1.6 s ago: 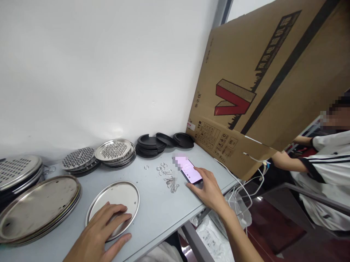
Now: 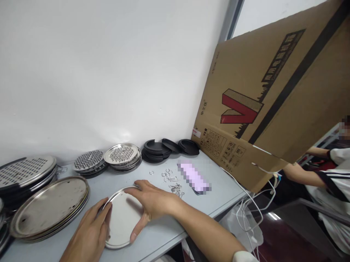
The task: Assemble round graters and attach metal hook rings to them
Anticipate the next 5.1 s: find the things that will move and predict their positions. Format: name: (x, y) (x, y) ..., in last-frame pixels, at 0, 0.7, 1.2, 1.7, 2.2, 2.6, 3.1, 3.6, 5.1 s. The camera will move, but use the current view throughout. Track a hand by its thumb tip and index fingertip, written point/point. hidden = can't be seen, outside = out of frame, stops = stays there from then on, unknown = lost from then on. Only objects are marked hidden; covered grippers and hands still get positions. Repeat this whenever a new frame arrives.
small spiked steel disc: (89, 160) (89, 160) (89, 160) (89, 160) (89, 160) (91, 159) (118, 200) (119, 214) (122, 215)
left hand: (105, 218)/(113, 202) (89, 183)/(88, 186) (86, 193)/(85, 192) (89, 189)/(84, 185) (99, 161)/(87, 158) (99, 157)/(82, 168) (119, 207)/(117, 194) (115, 228)/(123, 208) (117, 232)/(128, 208)
right hand: (132, 252)/(123, 194) (130, 254)/(121, 196) (135, 252)/(122, 193) (135, 253)/(123, 192) (136, 253)/(123, 192) (143, 246)/(126, 188) (150, 227)/(138, 174) (143, 240)/(127, 186) (139, 239)/(126, 201)

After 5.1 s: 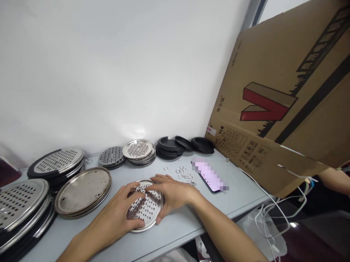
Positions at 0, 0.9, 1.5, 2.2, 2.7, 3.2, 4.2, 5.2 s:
perforated steel grater lid: (138, 149) (138, 149) (138, 149) (139, 147) (147, 153) (147, 187) (142, 200) (142, 200)
left hand: (137, 220)/(146, 200) (140, 225)/(146, 199) (137, 158)/(139, 159) (133, 157)/(138, 158) (129, 169)/(131, 164) (126, 183)/(124, 171) (125, 215)/(128, 194) (125, 223)/(130, 194)
right hand: (158, 229)/(144, 193) (160, 229)/(147, 194) (157, 223)/(144, 184) (156, 219)/(145, 182) (158, 168)/(164, 147) (159, 175)/(157, 161) (157, 205)/(150, 183) (161, 220)/(146, 186)

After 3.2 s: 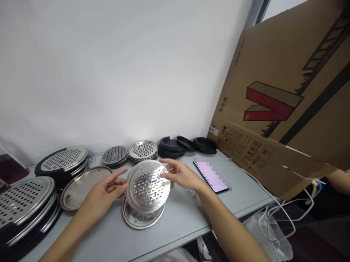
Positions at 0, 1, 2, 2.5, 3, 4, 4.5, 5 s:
perforated steel grater lid: (148, 186) (143, 199) stops
left hand: (128, 182)/(127, 170) (127, 213)/(130, 193) (127, 221)/(132, 192) (130, 217)/(136, 192) (133, 219)/(137, 192) (133, 216)/(138, 194) unknown
right hand: (160, 175)/(158, 161) (158, 204)/(152, 182) (162, 219)/(148, 185) (158, 229)/(144, 186) (156, 234)/(143, 185) (200, 133)/(201, 130) (197, 141)/(197, 138) (205, 133)/(206, 128)

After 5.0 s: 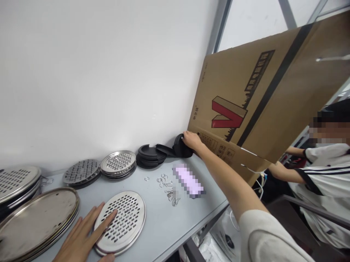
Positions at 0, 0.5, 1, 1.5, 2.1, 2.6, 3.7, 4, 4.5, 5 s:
black round plastic holder: (183, 146) (166, 161) (156, 192) (133, 216) (125, 222) stops
left hand: (105, 245)/(113, 214) (106, 248)/(112, 214) (105, 250)/(111, 213) (103, 252)/(110, 213) (104, 251)/(112, 212) (103, 249)/(112, 212) (103, 247)/(111, 213) (103, 249)/(111, 213) (102, 249)/(100, 206) (101, 249)/(102, 206)
right hand: (182, 140)/(183, 135) (177, 151)/(175, 148) (167, 179)/(165, 181) (144, 203)/(144, 195) (139, 245)/(131, 197) (165, 204)/(165, 190) (188, 191)/(191, 180) (184, 191)/(190, 173) (140, 257)/(125, 188) (137, 256)/(126, 194)

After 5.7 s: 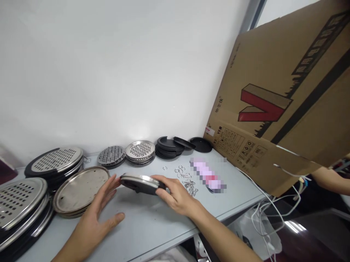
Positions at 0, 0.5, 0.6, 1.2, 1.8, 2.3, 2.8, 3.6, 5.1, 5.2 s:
black round plastic holder: (144, 186) (142, 198) (143, 199) (139, 206) stops
small metal ring: hidden hidden hidden hidden hidden hidden (177, 173) (185, 160) (142, 192) (142, 193)
small metal hook clip: hidden hidden hidden hidden hidden hidden hidden (178, 176) (139, 193) (139, 193)
left hand: (121, 205)/(113, 177) (125, 218)/(131, 189) (126, 221)/(133, 191) (124, 228)/(133, 194) (124, 227)/(133, 193) (125, 227)/(133, 193) (125, 225)/(133, 193) (177, 178)/(178, 177) (139, 197)/(142, 188) (139, 196)/(141, 188)
right hand: (155, 191)/(150, 178) (156, 196)/(155, 175) (156, 198)/(156, 175) (150, 198)/(151, 180) (190, 170)/(184, 168) (188, 176)/(181, 174) (183, 181)/(177, 176) (184, 158)/(185, 160) (141, 194)/(141, 194) (141, 195)/(142, 194)

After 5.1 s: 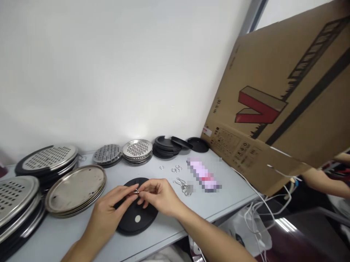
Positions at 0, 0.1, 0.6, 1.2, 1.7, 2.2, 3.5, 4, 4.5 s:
small metal hook clip: (135, 192) (135, 192) (135, 192) (137, 194) (136, 200) stops
right hand: (137, 194)/(137, 193) (137, 194)/(138, 193) (138, 193)/(134, 195) (141, 197)/(139, 193) (139, 202)/(136, 197) (142, 194)/(140, 200) (140, 196)/(136, 208) (139, 199)/(139, 210) (140, 198)/(139, 209)

